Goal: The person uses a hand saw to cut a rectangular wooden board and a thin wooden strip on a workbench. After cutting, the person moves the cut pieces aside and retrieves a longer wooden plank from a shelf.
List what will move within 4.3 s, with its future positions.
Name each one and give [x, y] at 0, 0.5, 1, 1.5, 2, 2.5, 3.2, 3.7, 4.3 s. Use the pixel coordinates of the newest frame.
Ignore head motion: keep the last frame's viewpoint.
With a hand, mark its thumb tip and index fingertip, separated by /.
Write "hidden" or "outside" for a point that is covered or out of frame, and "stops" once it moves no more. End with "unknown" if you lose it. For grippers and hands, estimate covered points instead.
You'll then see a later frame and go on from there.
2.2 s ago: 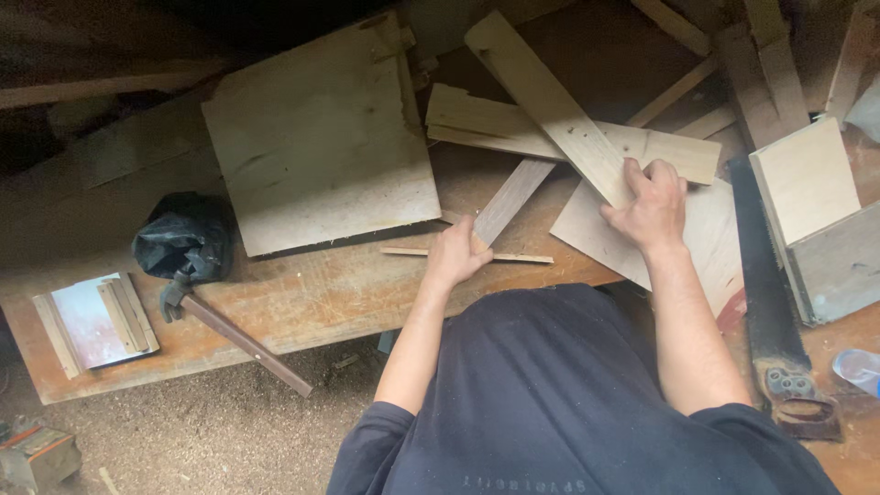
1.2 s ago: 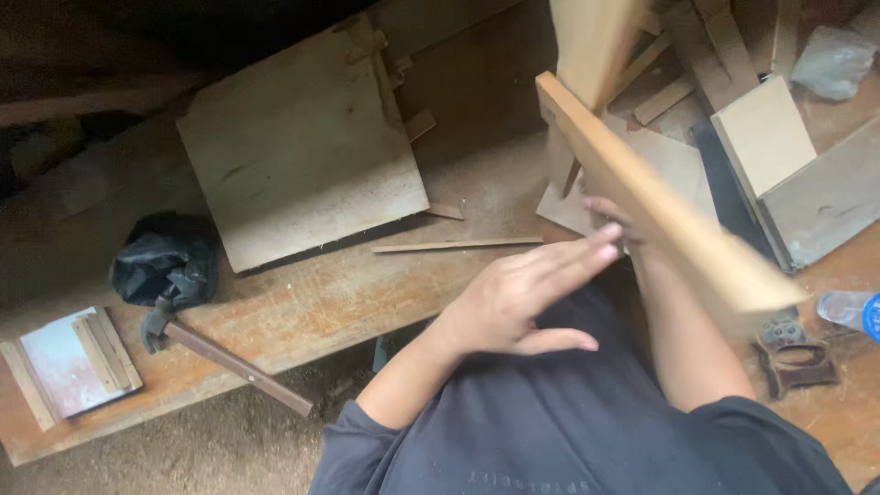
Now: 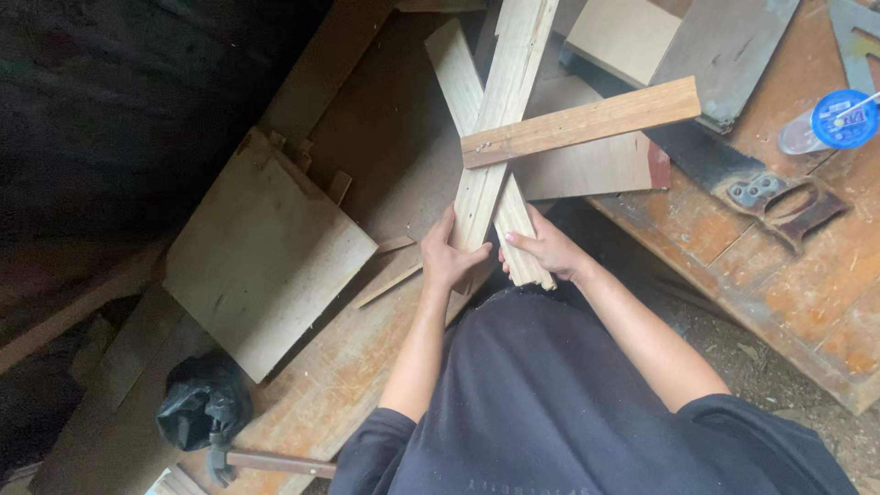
short pale wooden slat: [484, 144] [498, 126] [476, 126] [431, 125] stops
pale slat with nailed reddish crosspiece: [506, 131] [522, 144] [489, 146] [422, 127] [422, 106] [415, 74] [422, 80] stops
long thin wooden plank: [319, 71] [319, 71] [319, 71] [319, 71] [319, 71] [319, 71] [335, 59] [305, 111] [312, 128]
left hand: [486, 247]/[452, 205] [485, 250]/[457, 198] [446, 246]/[424, 191] [446, 224]/[401, 198] [457, 213]/[405, 186] [456, 171]/[407, 153] [351, 107]/[319, 71] [359, 114]/[325, 82] [330, 79]/[314, 63]
right hand: [506, 235]/[503, 207] [511, 245]/[504, 213] [509, 258]/[502, 218] [505, 217]/[499, 188] [494, 167]/[483, 157] [410, 4]/outside [384, 16]/[354, 5] [390, 21]/[356, 8] [412, 21]/outside

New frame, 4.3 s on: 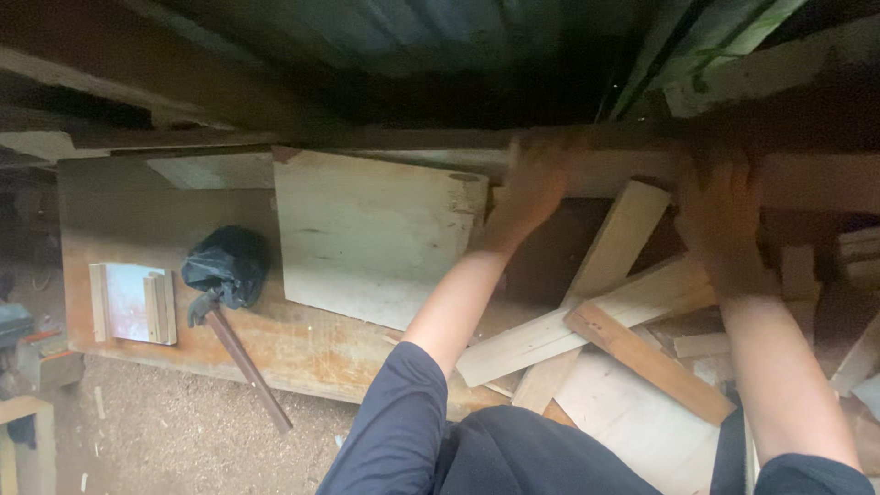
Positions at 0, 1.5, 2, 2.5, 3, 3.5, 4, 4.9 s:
long thin wooden plank: [509, 165] [564, 187] [541, 188] [475, 316] [395, 441] outside outside outside
left hand: [569, 168]/[576, 139] [630, 192]/[659, 181] [682, 241]/[740, 225] [587, 341]/[616, 334] [494, 489]/[515, 481] outside outside outside
right hand: [680, 201]/[685, 154] [770, 230]/[789, 199] outside [677, 418]/[724, 387] outside outside outside outside

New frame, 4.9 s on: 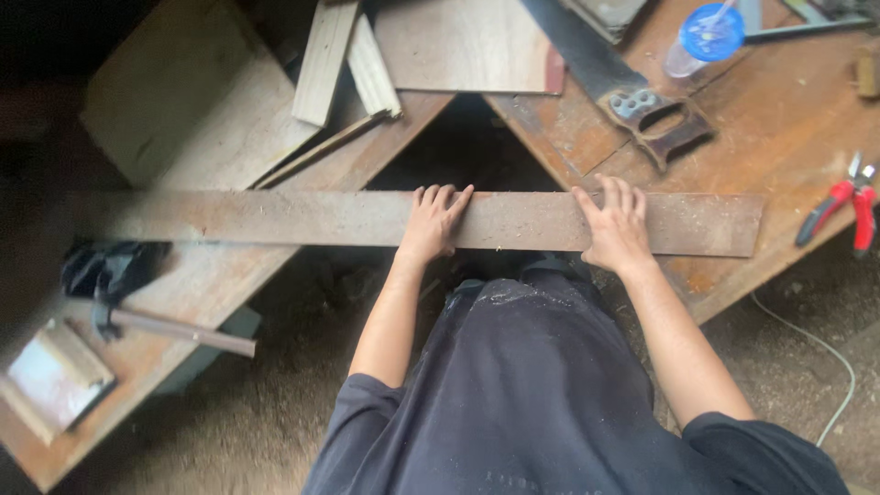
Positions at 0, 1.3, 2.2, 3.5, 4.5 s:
long thin wooden plank: [406, 220] [381, 224] [405, 219] [403, 211] [367, 225]
hand saw: [610, 83] [610, 83] [610, 83] [602, 126] [481, 250]
left hand: [450, 254]/[472, 185] [435, 249]/[449, 183] [435, 247]/[442, 184] [478, 200]/[471, 169] [453, 166]/[446, 180]
right hand: [588, 257]/[576, 191] [579, 241]/[562, 173] [633, 174]/[646, 179] [606, 210]/[613, 199] [451, 324]/[459, 316]

